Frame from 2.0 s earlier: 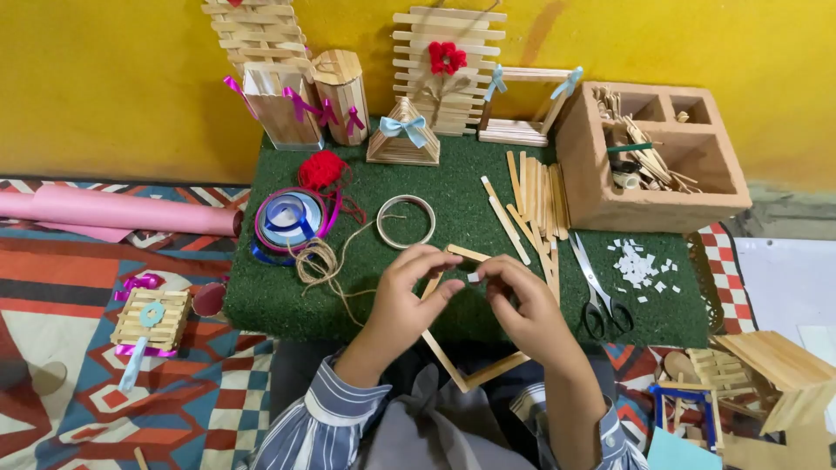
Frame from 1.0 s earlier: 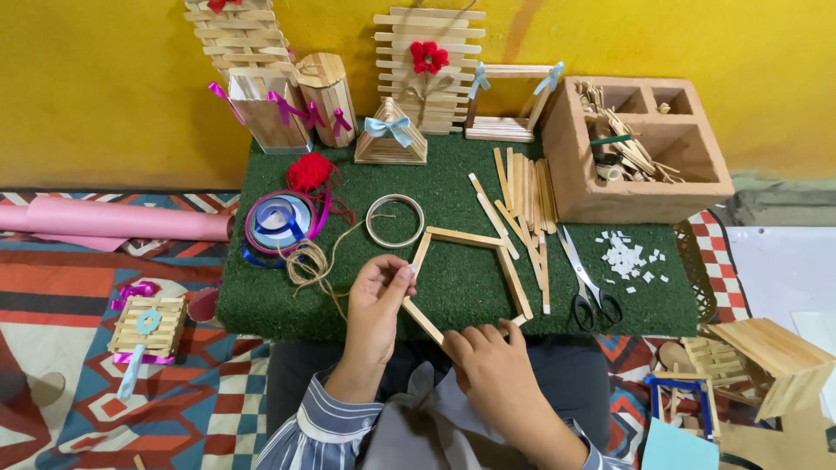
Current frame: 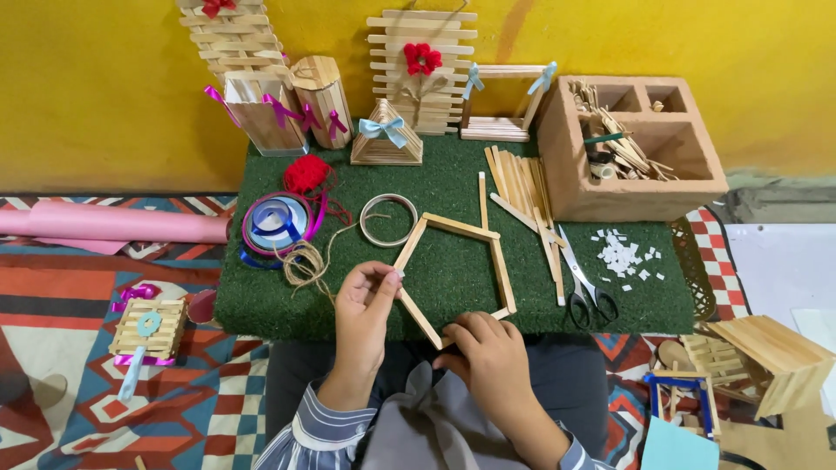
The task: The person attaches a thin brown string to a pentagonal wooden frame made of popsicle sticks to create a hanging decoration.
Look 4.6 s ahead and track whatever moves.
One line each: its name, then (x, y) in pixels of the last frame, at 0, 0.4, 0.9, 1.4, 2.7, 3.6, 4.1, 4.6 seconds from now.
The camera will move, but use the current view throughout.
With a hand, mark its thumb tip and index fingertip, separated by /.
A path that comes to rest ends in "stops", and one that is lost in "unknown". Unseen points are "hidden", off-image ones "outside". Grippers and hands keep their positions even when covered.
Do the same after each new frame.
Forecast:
black-handled scissors: (581, 282) (582, 282) (621, 298) (465, 352) (461, 347) (464, 337) (554, 304) (606, 279)
small white piece of tape: (400, 274) (395, 276) (409, 274) (454, 311) (447, 310) (452, 288) hidden hidden
left hand: (395, 280)/(393, 271) (389, 282)/(389, 272) (401, 280)/(403, 271) (447, 312)/(446, 305) (442, 314)/(442, 311) (434, 330)/(451, 292) (437, 325)/(433, 318) (457, 344)/(465, 307)
right hand: (433, 362)/(445, 330) (590, 316)/(600, 299) (628, 343)/(642, 312) (437, 397)/(467, 338) (434, 388)/(457, 349) (458, 366)/(477, 329) (561, 347)/(581, 300) (581, 310)/(619, 305)

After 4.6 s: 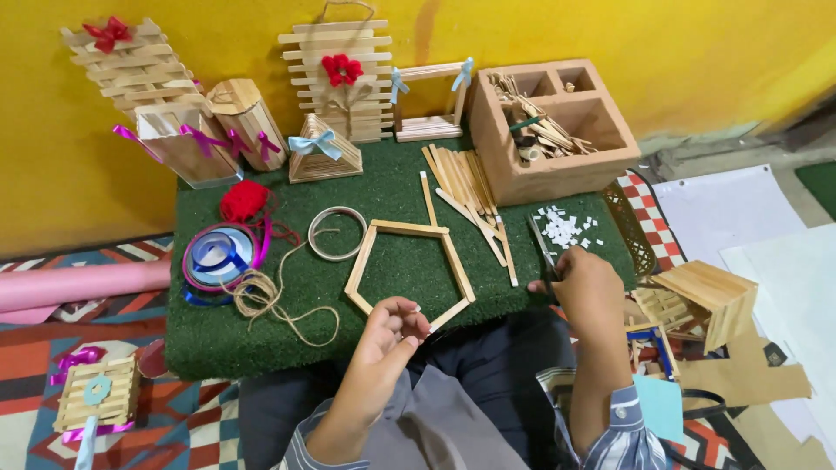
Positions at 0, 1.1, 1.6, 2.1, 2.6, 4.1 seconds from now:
pentagonal popsicle-stick frame: (409, 277) (409, 277) (416, 302) (422, 303) stops
left hand: (414, 346)/(416, 308) (415, 339)/(401, 294) (378, 311)/(351, 270) (399, 281)/(386, 236) (396, 282)/(384, 235) (376, 272)/(363, 237)
right hand: (529, 291)/(563, 281) (439, 319)/(443, 316) (465, 302)/(467, 284) (415, 245)/(413, 241) (408, 246)/(406, 242) (409, 250)/(410, 246)

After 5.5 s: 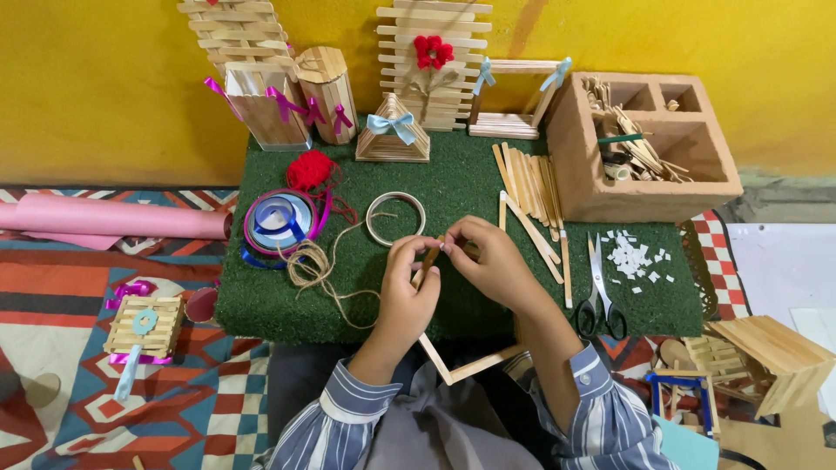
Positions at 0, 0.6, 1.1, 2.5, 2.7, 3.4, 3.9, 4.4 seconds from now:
left hand: (437, 270)/(441, 245) (436, 274)/(432, 256) (442, 278)/(446, 253) (446, 278)/(452, 260) (446, 281)/(450, 265) (433, 280)/(427, 256) stops
right hand: (446, 250)/(446, 250) (461, 250)/(461, 250) (459, 258)/(454, 256) (464, 262)/(464, 237) (460, 259)/(457, 260) (487, 250)/(489, 226) (469, 260)/(471, 255) (467, 259)/(470, 257)

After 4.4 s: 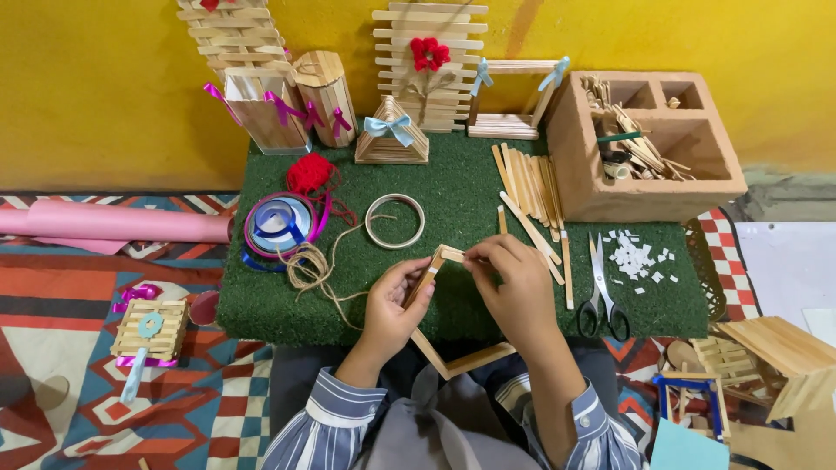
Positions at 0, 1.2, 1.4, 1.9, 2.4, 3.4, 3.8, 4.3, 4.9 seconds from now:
right hand: (466, 261)/(469, 259) (469, 262)/(471, 263) (467, 260)/(475, 263) (467, 263)/(473, 261) (468, 270)/(471, 265) (469, 275)/(468, 268) stops

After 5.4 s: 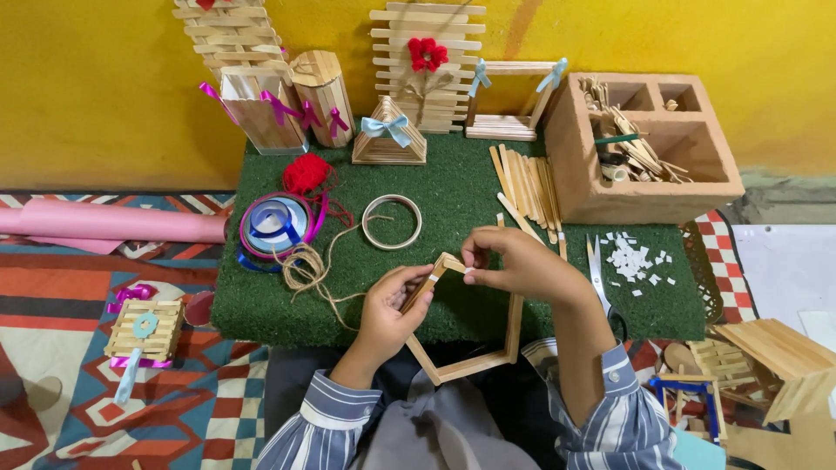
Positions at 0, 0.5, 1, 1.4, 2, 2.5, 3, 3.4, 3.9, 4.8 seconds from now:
pentagonal popsicle-stick frame: (461, 317) (459, 316) (460, 316) (460, 317) (460, 316) (459, 316) (459, 312) (445, 298) stops
left hand: (431, 295)/(432, 267) (432, 294)/(432, 266) (431, 294)/(432, 266) (433, 294)/(433, 268) (432, 295)/(433, 268) (431, 293)/(430, 266) (427, 292)/(427, 262) (400, 284)/(403, 244) (401, 279)/(409, 248) (403, 279)/(409, 248)
right hand: (467, 280)/(475, 271) (466, 282)/(472, 274) (467, 280)/(473, 271) (469, 283)/(475, 272) (468, 280)/(473, 270) (469, 279)/(471, 268) (461, 268)/(462, 256) (480, 255)/(491, 247) (478, 258)/(476, 249) (479, 257)/(482, 243)

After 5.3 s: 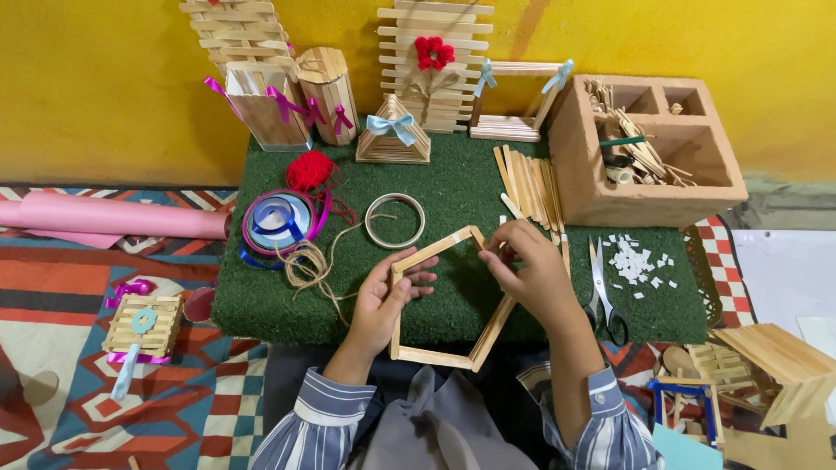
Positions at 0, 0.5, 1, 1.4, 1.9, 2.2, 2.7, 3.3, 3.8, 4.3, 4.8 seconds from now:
pentagonal popsicle-stick frame: (452, 299) (451, 299) (452, 298) (451, 303) (452, 302) (448, 302) (443, 303) (445, 303) (441, 301) (435, 309) (435, 309)
left hand: (407, 279)/(413, 246) (408, 278)/(414, 245) (409, 281)/(414, 249) (407, 278)/(409, 256) (410, 278)/(413, 261) (405, 277)/(408, 259) (406, 279)/(409, 259) (405, 278)/(408, 259) (400, 276)/(398, 265) (370, 260)/(361, 239) (322, 240)/(321, 239)
right hand: (483, 253)/(492, 251) (491, 245)/(495, 254) (495, 248)/(497, 252) (625, 247)/(631, 247) (626, 242)/(629, 233) (454, 255)/(451, 245) (445, 247)/(450, 247) (512, 247)/(510, 247) (626, 272)/(633, 280) (618, 286)/(621, 283) (593, 288)/(595, 282)

